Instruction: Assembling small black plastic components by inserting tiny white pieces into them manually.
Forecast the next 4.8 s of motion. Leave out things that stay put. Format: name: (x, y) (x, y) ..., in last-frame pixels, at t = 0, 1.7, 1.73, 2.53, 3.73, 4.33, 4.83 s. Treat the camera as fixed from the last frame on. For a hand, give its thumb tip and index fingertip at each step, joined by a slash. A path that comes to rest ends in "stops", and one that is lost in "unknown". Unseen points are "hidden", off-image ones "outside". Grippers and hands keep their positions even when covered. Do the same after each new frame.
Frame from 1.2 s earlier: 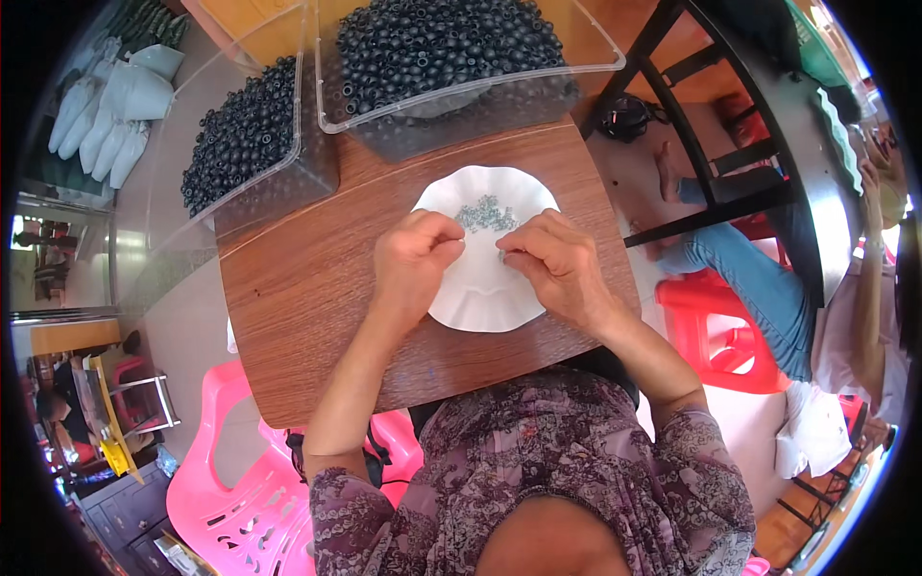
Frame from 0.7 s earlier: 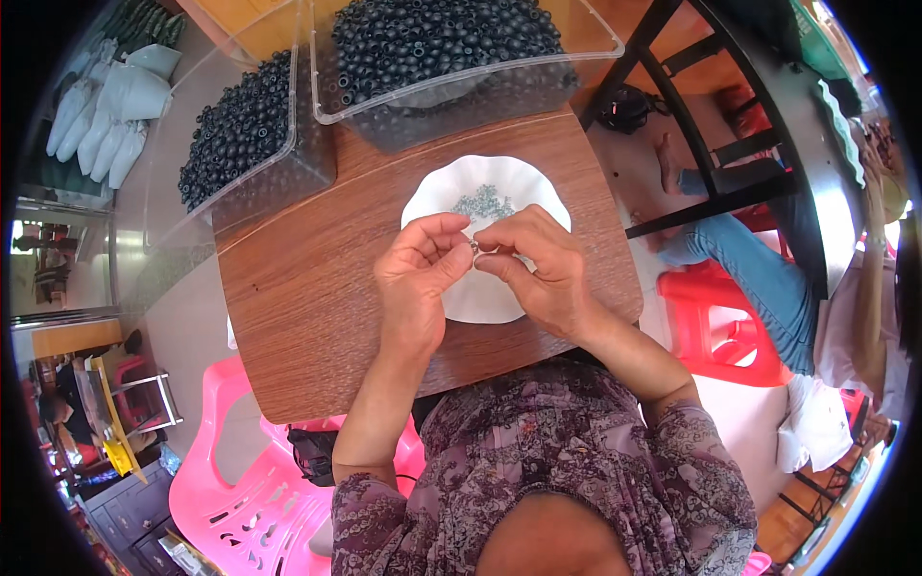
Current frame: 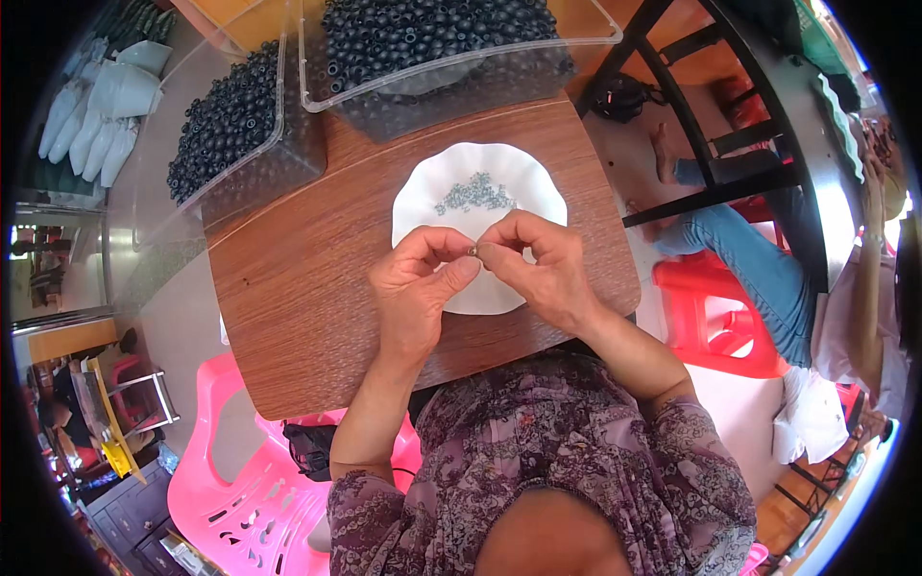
left hand: (474, 260)/(466, 242) (463, 237)/(464, 223) (463, 236)/(462, 221) (459, 233)/(470, 225) (427, 200)/(424, 189) (414, 48)/(406, 35) (392, 100)/(397, 76)
right hand: (484, 253)/(487, 247) (484, 259)/(484, 249) (483, 258)/(484, 249) (487, 260)/(488, 249) (497, 255)/(498, 247) (522, 245)/(518, 236) (520, 244)/(517, 235)

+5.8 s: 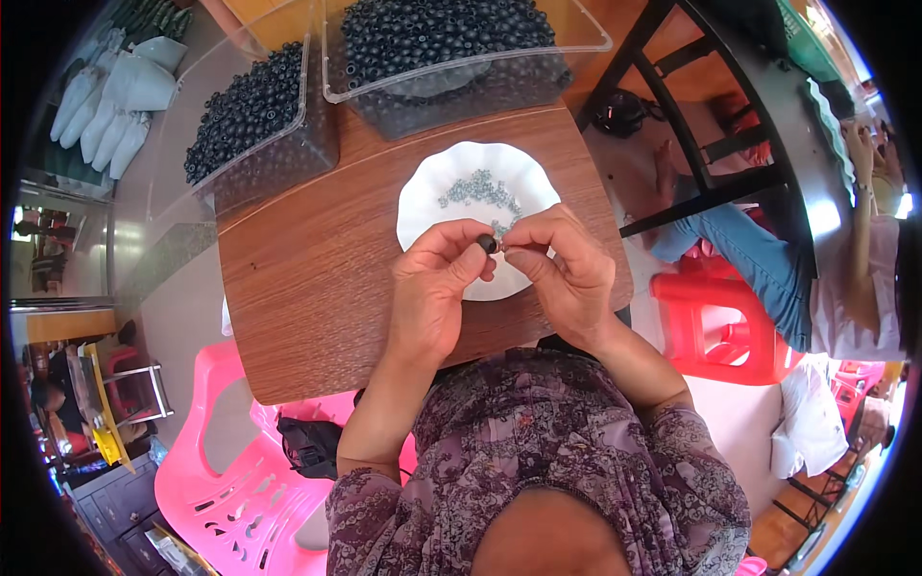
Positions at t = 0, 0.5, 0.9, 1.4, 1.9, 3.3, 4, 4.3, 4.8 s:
black plastic barrel bead: (487, 243) (492, 248) (483, 230) (488, 227) (484, 226) (475, 228) (477, 250) (478, 263) (492, 274)
small black plastic plunger: hidden hidden hidden hidden hidden hidden (516, 235) (514, 247) (525, 271)
tiny silver spring: (501, 248) (496, 239) (492, 232) (487, 225) (484, 226) (477, 227) (477, 249) (478, 261) (494, 272)
left hand: (481, 246)/(485, 229) (488, 253)/(492, 237) (479, 228)/(488, 217) (482, 232)/(490, 222) (480, 231)/(487, 222) (474, 231)/(481, 220) (470, 254)/(479, 242) (470, 267)/(479, 254) (486, 279)/(496, 264)
right hand: (512, 255)/(516, 241) (513, 257)/(508, 244) (509, 239)/(493, 213) (449, 19)/(436, 16) outside (459, 33)/(456, 25) (524, 247)/(521, 221) (522, 262)/(514, 235) (530, 277)/(524, 262)

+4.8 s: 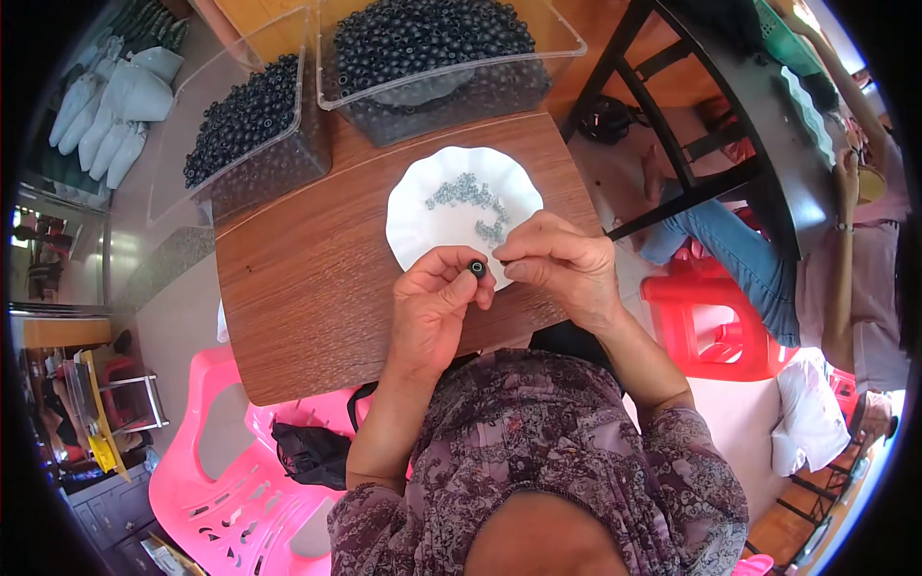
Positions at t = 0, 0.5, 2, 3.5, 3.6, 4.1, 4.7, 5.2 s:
black plastic barrel bead: (475, 268) (495, 270) (500, 275) (500, 271) (499, 269) (494, 263) (487, 263) (481, 264)
tiny silver spring: (477, 266) (495, 270) hidden hidden hidden hidden hidden hidden
left hand: (469, 273)/(478, 259) (490, 277)/(496, 261) (496, 279)/(501, 265) (479, 267)/(492, 262) (479, 264)/(492, 262) (468, 260)/(490, 258) (463, 262)/(483, 258) (453, 260)/(474, 255)
right hand: (511, 270)/(505, 255) (518, 274)/(517, 257) (515, 273)/(515, 259) (503, 280)/(507, 252) (504, 279)/(508, 251) (491, 273)/(502, 250) (488, 272)/(495, 252) (481, 271)/(486, 243)

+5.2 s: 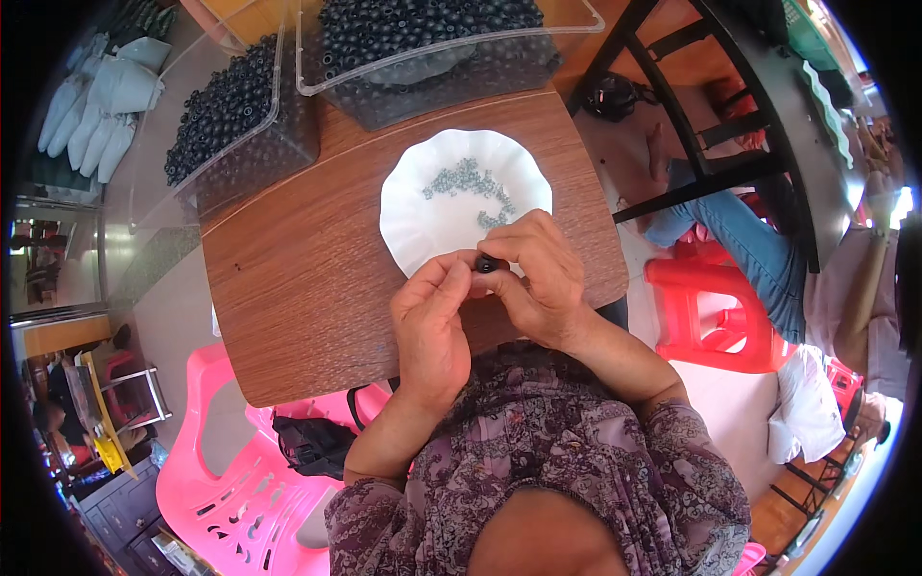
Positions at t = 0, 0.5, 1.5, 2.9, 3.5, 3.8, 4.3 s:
black plastic barrel bead: (486, 265) (480, 265) (447, 262) (462, 263) (458, 268) (459, 267) (443, 270)
left hand: (455, 261)/(477, 253) (452, 267)/(473, 257) (438, 266)/(441, 253) (448, 264)/(459, 262) (437, 269)/(439, 250) (436, 268)/(413, 237) (424, 280)/(418, 252)
right hand: (485, 271)/(491, 244) (474, 281)/(488, 249) (464, 270)/(457, 245) (465, 275)/(464, 243) (458, 288)/(466, 252) (454, 285)/(466, 252) (439, 285)/(449, 255)

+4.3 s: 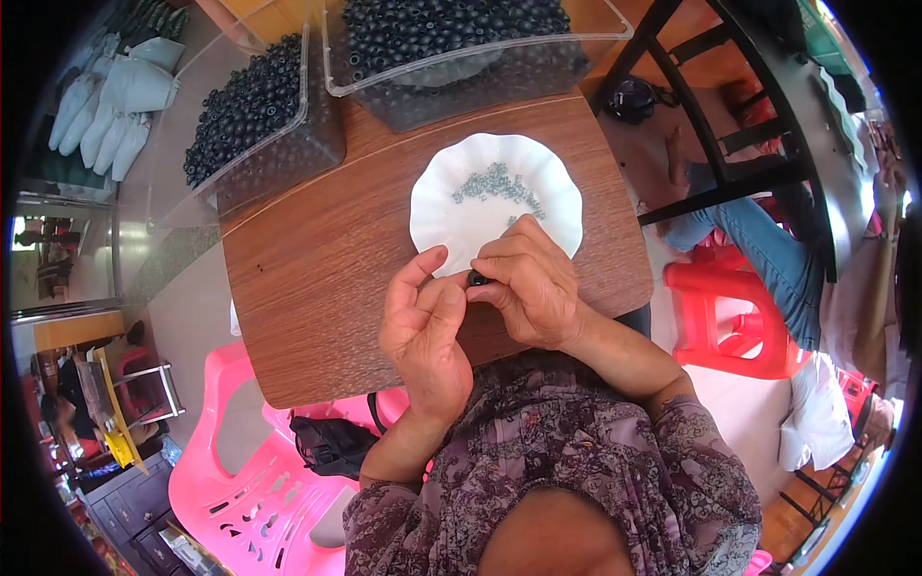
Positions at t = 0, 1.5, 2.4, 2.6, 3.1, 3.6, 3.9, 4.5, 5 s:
black plastic barrel bead: hidden hidden hidden hidden (449, 101) (470, 193) (476, 213) (454, 218) (445, 216)
small black plastic plunger: hidden hidden hidden hidden hidden (463, 172) (481, 203) (483, 225) (489, 236)
left hand: (458, 287)/(451, 259) (530, 478)/(543, 471) (491, 276)/(514, 260) (469, 229)/(483, 221) (434, 114)/(446, 104) (468, 197)/(469, 180) (480, 224)/(482, 203) (454, 220)/(459, 209) (438, 219)/(442, 205)
right hand: (471, 293)/(484, 263) (526, 263)/(524, 246) (465, 24)/(447, 23) (456, 25)/(451, 20) (477, 110)/(465, 82) (489, 187)/(475, 166) (495, 208)/(492, 195) (505, 233)/(500, 224) (543, 215)/(539, 205)

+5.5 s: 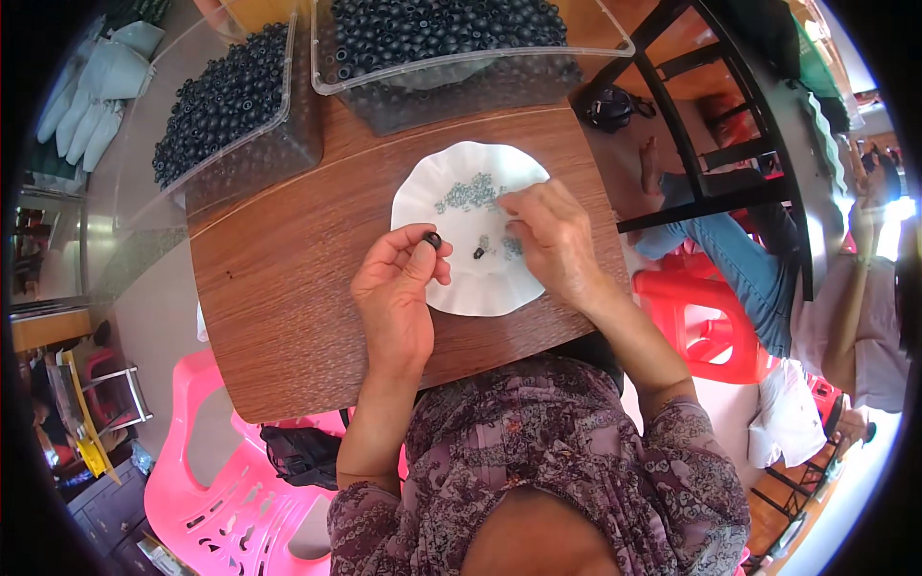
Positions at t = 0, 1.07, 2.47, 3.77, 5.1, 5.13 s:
black plastic barrel bead: (432, 240) hidden (480, 281) (426, 280) (446, 281) (448, 281)
small black plastic plunger: (478, 253) (478, 253) (478, 253) (478, 253) (470, 279) (471, 281)
tiny silver spring: hidden hidden (485, 279) (427, 280) (447, 281) (450, 281)
right hand: (518, 228)/(507, 211) (497, 251)/(497, 242) (493, 297)/(501, 275) (492, 250)/(484, 241) (481, 283)/(484, 267) (482, 286)/(485, 270)

